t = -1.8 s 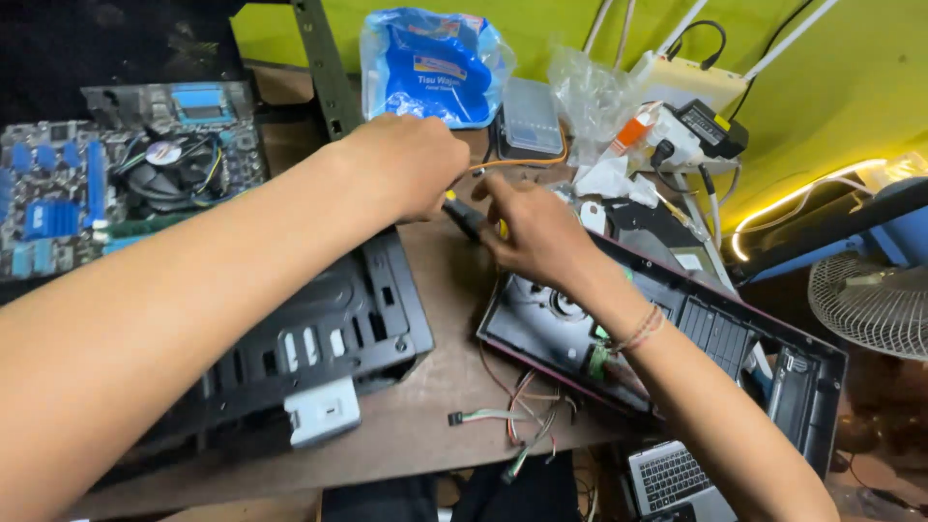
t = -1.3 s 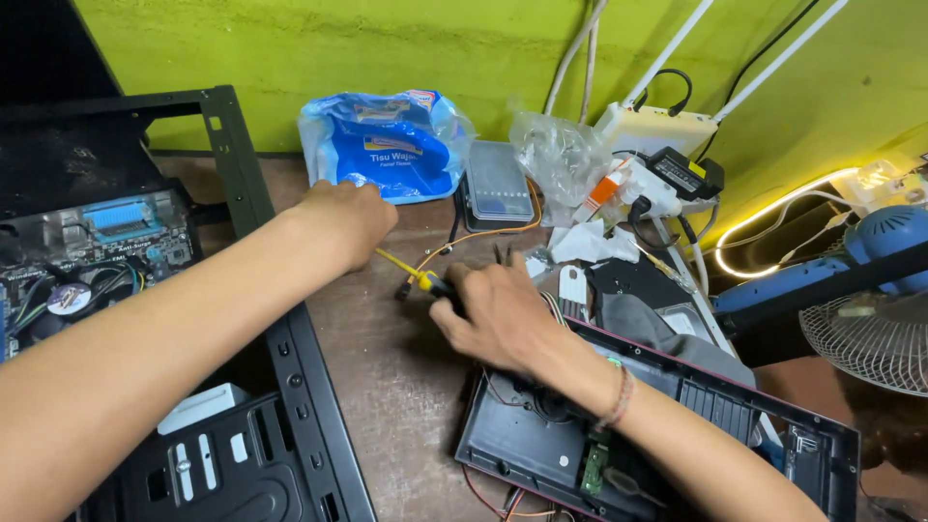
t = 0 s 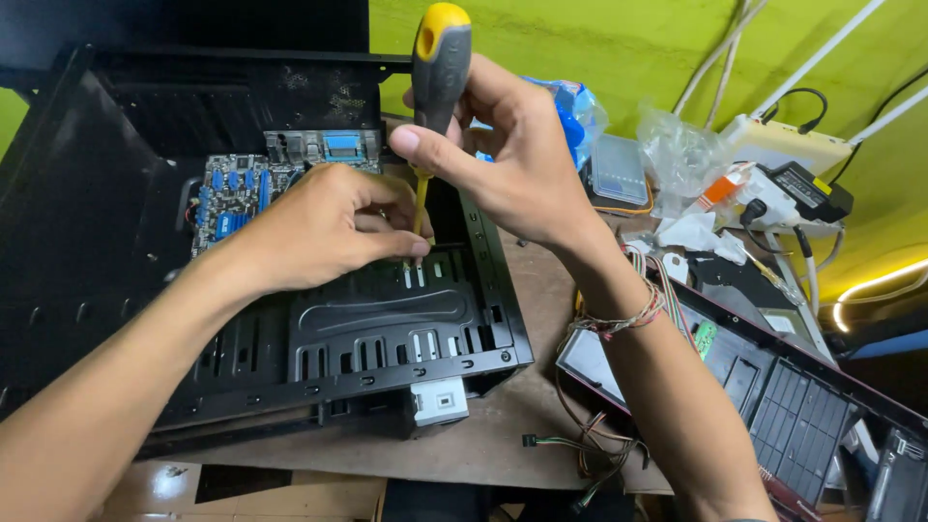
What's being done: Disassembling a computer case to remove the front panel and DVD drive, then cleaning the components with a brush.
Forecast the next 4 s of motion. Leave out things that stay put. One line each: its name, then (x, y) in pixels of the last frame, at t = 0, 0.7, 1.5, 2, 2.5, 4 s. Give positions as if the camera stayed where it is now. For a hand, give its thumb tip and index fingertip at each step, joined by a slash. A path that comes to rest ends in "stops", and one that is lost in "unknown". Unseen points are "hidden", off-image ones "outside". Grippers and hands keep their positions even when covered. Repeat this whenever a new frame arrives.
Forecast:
yellow and grey screwdriver: (434, 116) (419, 119) (401, 119) (414, 134) (416, 134) (453, 129)
left hand: (415, 251)/(415, 254) (403, 252)/(408, 246) (416, 141)/(447, 16) (417, 141)/(447, 16) (431, 128)/(455, 45) (491, 130)/(509, 26)
right hand: (399, 144)/(404, 109) (402, 158)/(393, 128) (391, 175)/(383, 159) (401, 201)/(417, 179) (404, 206)/(409, 182) (424, 200)/(423, 185)

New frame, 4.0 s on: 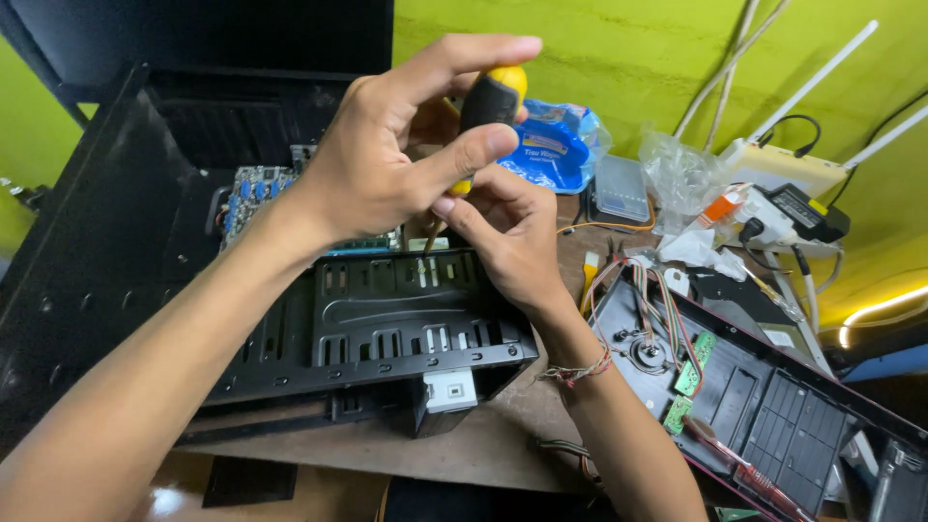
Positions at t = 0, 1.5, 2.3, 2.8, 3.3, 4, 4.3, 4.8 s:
yellow and grey screwdriver: (476, 145) (549, 288) stops
black and red front panel with wires: (754, 406) (754, 406) (754, 406) (754, 406) (754, 406) (763, 407) (789, 400) (833, 381)
left hand: (512, 146)/(531, 54) (605, 251)/(596, 253) (649, 254)/(643, 253) (671, 250)/(651, 252) (653, 364)/(648, 356) (681, 504)/(680, 492) (679, 489)/(676, 479) (663, 444)/(668, 438)
right hand: (444, 210)/(444, 196) (685, 262)/(674, 281) (799, 262)/(772, 266) (815, 290)/(802, 303) (789, 365)/(781, 353) (751, 492)/(771, 483) (803, 480)/(814, 479) (838, 447)/(858, 456)

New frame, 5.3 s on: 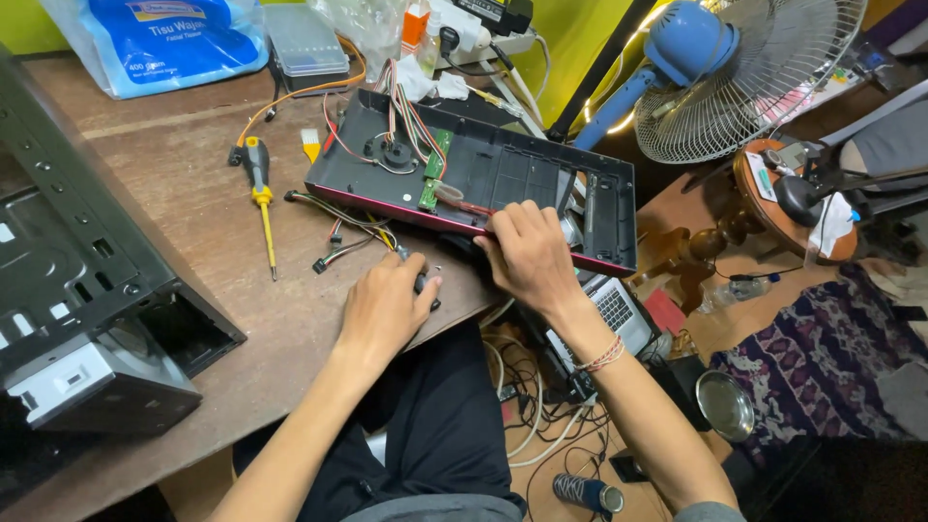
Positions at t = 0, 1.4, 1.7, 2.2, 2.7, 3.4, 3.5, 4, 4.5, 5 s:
slim black precision screwdriver: (419, 280) (409, 323) (415, 327) outside outside outside outside outside outside hidden
left hand: (432, 281)/(421, 273) (393, 319)/(392, 299) (358, 298)/(371, 285) (26, 178)/outside outside outside outside outside outside unknown
right hand: (478, 231)/(493, 229) (416, 305)/(411, 287) (419, 294)/(407, 288) (179, 132)/(33, 109) outside outside outside outside outside outside

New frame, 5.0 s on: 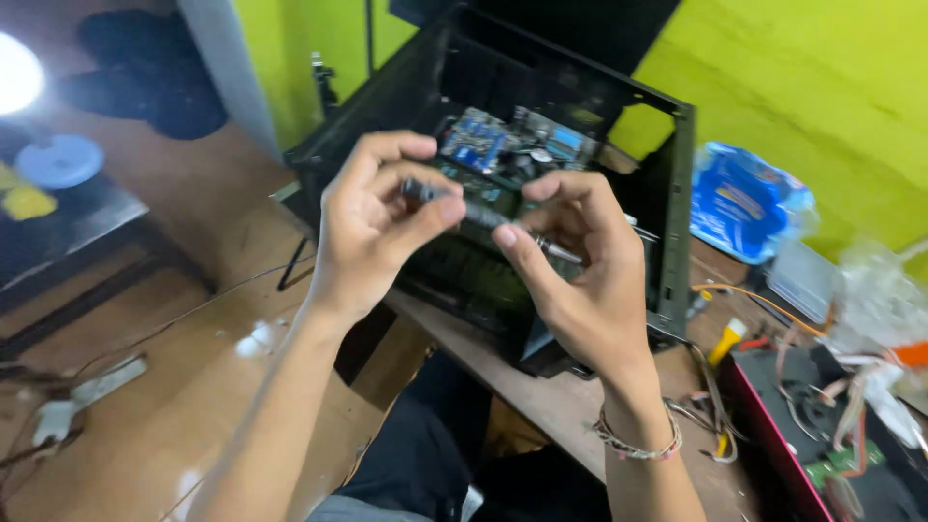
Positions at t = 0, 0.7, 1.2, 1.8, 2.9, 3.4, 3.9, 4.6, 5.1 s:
slim black precision screwdriver: (481, 215) (290, 396) (262, 392) (357, 240) (671, 158) (671, 165) (669, 159) (669, 159) (659, 155)
left hand: (459, 214)/(429, 145) (308, 420)/(311, 407) (285, 387)/(296, 391) (340, 263)/(327, 228) (674, 171)/(741, 90) (671, 185)/(734, 129) (662, 181)/(719, 121) (670, 167)/(721, 125) (672, 176)/(703, 124)
right hand: (502, 238)/(533, 193) (254, 360)/(254, 356) (263, 329)/(253, 341) (474, 301)/(476, 291) (614, 224)/(620, 235) (610, 229)/(619, 231) (613, 230)/(619, 212) (617, 216)/(623, 218) (614, 226)/(624, 203)

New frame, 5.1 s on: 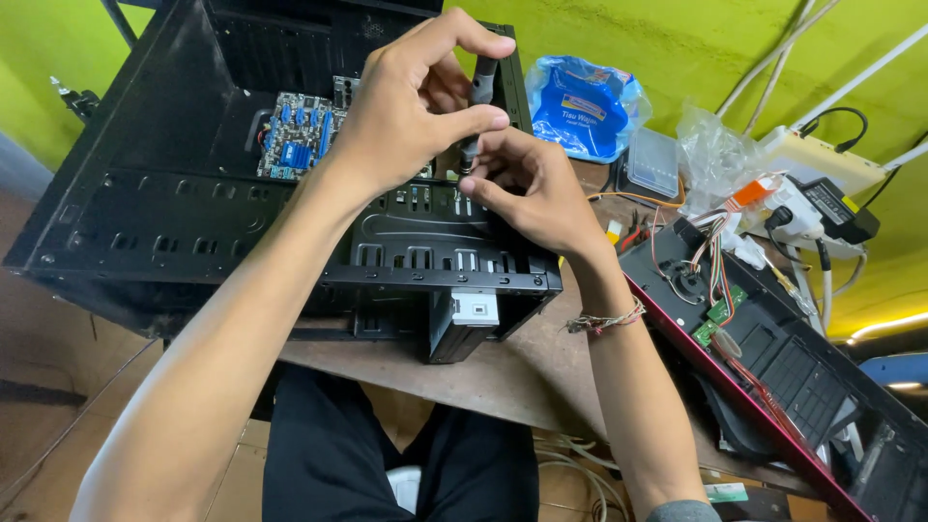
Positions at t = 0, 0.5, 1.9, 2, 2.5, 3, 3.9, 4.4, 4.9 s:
slim black precision screwdriver: (478, 101) (481, 100) (483, 116) (484, 116) (499, 117) (546, 113) (540, 128) (504, 140) (514, 116)
left hand: (498, 122)/(504, 58) (514, 130)/(513, 60) (487, 145)/(532, 68) (487, 148)/(530, 95) (452, 174)/(452, 154) (458, 198)/(457, 198) (469, 187)/(449, 192) (463, 205)/(456, 207) (442, 195)/(453, 188)
right hand: (465, 191)/(466, 163) (460, 186)/(472, 149) (489, 143)/(515, 67) (473, 144)/(503, 77) (500, 140)/(515, 67) (548, 136)/(571, 59) (546, 136)/(562, 77) (511, 127)/(503, 101) (527, 118)/(533, 66)

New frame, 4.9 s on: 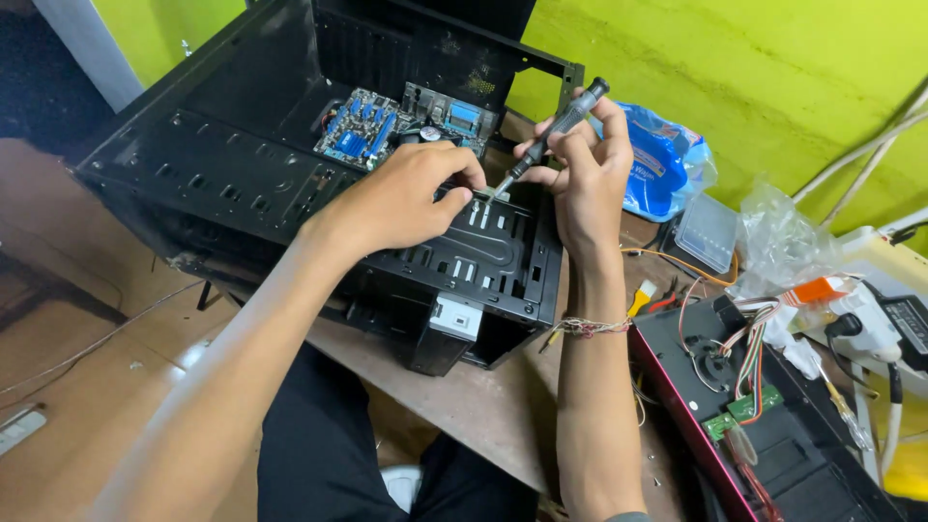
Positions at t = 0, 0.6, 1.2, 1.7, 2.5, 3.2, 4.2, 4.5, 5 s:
slim black precision screwdriver: (551, 135) (554, 142) (562, 136) (563, 137) (642, 162) (713, 370) hidden hidden hidden
left hand: (457, 191)/(471, 188) (469, 205)/(460, 209) (486, 202)/(464, 187) (467, 196)/(463, 192) (519, 184)/(502, 170) (667, 347)/(654, 352) (615, 233)/(616, 237) (628, 234)/(627, 237) (666, 332)/(666, 330)
right hand: (562, 139)/(581, 90) (562, 143)/(591, 97) (569, 140)/(597, 96) (571, 140)/(597, 97) (652, 165)/(684, 122) (726, 367)/(743, 320) (624, 243)/(623, 238) (636, 237)/(633, 237) (681, 329)/(681, 330)

